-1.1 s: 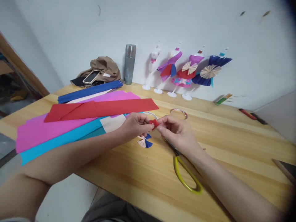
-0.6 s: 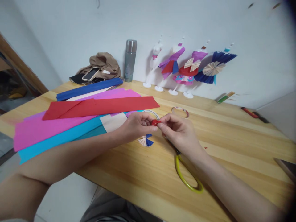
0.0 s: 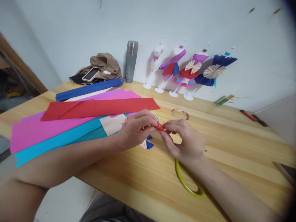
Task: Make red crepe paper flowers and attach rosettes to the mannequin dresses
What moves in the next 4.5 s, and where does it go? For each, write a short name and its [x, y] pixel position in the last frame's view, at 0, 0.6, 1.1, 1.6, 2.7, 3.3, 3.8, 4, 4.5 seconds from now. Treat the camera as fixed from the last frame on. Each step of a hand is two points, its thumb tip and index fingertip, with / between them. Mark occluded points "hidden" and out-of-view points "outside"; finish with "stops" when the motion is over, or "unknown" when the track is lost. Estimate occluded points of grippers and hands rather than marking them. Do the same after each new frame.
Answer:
left hand: [155, 125]/[157, 129] [157, 127]/[158, 126] [159, 129]/[154, 131] [156, 130]/[152, 133] [156, 129]/[153, 132] [157, 130]/[154, 131] [156, 130]/[154, 133] [158, 130]/[152, 135] [157, 131]/[151, 134]
right hand: [161, 130]/[162, 130] [161, 128]/[160, 132] [161, 124]/[162, 129] [155, 127]/[159, 131] [156, 126]/[158, 127] [155, 126]/[159, 130] [155, 126]/[159, 129] [158, 124]/[159, 128] [155, 126]/[159, 130]

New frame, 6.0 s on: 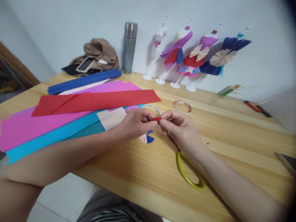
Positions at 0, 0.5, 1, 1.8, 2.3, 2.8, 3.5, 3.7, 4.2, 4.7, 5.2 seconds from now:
left hand: [158, 124]/[154, 127] [156, 124]/[150, 128] [159, 124]/[154, 127] [156, 123]/[151, 128] [155, 122]/[151, 127] [156, 122]/[152, 127] [159, 115]/[157, 123] [157, 116]/[155, 123] [156, 120]/[153, 126] [158, 123]/[155, 127] [155, 122]/[154, 126]

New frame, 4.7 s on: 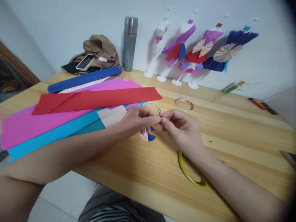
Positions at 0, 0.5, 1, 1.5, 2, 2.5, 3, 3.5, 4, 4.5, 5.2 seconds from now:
left hand: [160, 120]/[156, 125] [156, 120]/[156, 124] [155, 119]/[155, 123] [156, 120]/[156, 124] [155, 123]/[155, 126] [155, 118]/[154, 123] [157, 118]/[156, 122] [152, 112]/[151, 121] [154, 120]/[154, 125] [159, 121]/[156, 125] [155, 122]/[155, 126]
right hand: [158, 118]/[162, 124] [159, 118]/[160, 121] [156, 121]/[160, 121] [154, 122]/[160, 121] [152, 124]/[160, 122] [155, 122]/[158, 121] [157, 116]/[161, 120] [156, 116]/[161, 122] [158, 115]/[160, 120] [159, 115]/[161, 119] [156, 119]/[159, 121]

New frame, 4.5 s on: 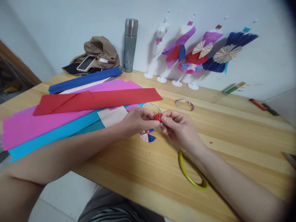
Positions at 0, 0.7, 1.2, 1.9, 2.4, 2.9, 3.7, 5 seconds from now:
red crepe paper flower cutout: [158, 117] [156, 117] [158, 117] [158, 119] [157, 120] [157, 120] [153, 115] [151, 113]
left hand: [159, 122]/[157, 126] [155, 123]/[155, 126] [154, 122]/[154, 126] [152, 123]/[154, 126] [156, 122]/[152, 129] [152, 123]/[152, 128] [150, 117]/[149, 123] [149, 116]/[147, 121]
right hand: [159, 116]/[162, 120] [156, 120]/[160, 122] [163, 114]/[163, 121] [160, 116]/[163, 122] [156, 117]/[161, 124] [157, 116]/[162, 123] [163, 117]/[165, 121] [152, 129]/[149, 132]

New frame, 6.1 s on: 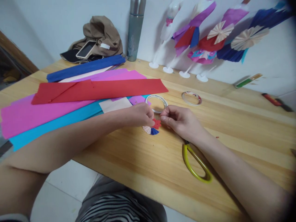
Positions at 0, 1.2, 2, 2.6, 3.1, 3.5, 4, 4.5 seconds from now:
red crepe paper flower cutout: [155, 123] [154, 114] [156, 117] [154, 116] [155, 116] [158, 119] stops
left hand: [151, 124]/[147, 126] [147, 116]/[143, 116] [152, 118]/[148, 120] [152, 119]/[147, 121] [153, 120]/[150, 121] [155, 121]/[153, 124] [148, 115]/[145, 120] [155, 122]/[156, 125]
right hand: [159, 117]/[164, 120] [166, 115]/[165, 117] [157, 115]/[158, 118] [165, 110]/[168, 116] [166, 119]/[170, 126] [161, 120]/[162, 122] [157, 122]/[164, 126] [159, 121]/[164, 126]

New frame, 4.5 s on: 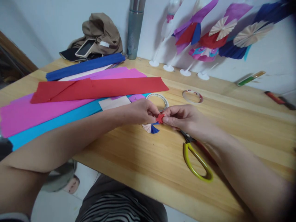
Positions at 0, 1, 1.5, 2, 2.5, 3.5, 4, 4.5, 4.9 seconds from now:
red crepe paper flower cutout: [160, 118] [161, 116] [161, 118] [161, 118] [163, 117] [163, 116] [163, 117] [163, 116] [156, 108]
left hand: [155, 121]/[156, 124] [155, 118]/[153, 125] [154, 122]/[156, 127] [162, 127]/[157, 129] [165, 122]/[155, 126] [161, 119]/[159, 123] [161, 119]/[156, 124] [160, 117]/[157, 121] [154, 109]/[151, 113]
right hand: [159, 119]/[164, 124] [167, 113]/[173, 117] [161, 120]/[167, 125] [163, 119]/[166, 126] [165, 118]/[167, 120] [162, 121]/[169, 122] [160, 119]/[170, 123] [161, 118]/[169, 123] [169, 113]/[169, 115]

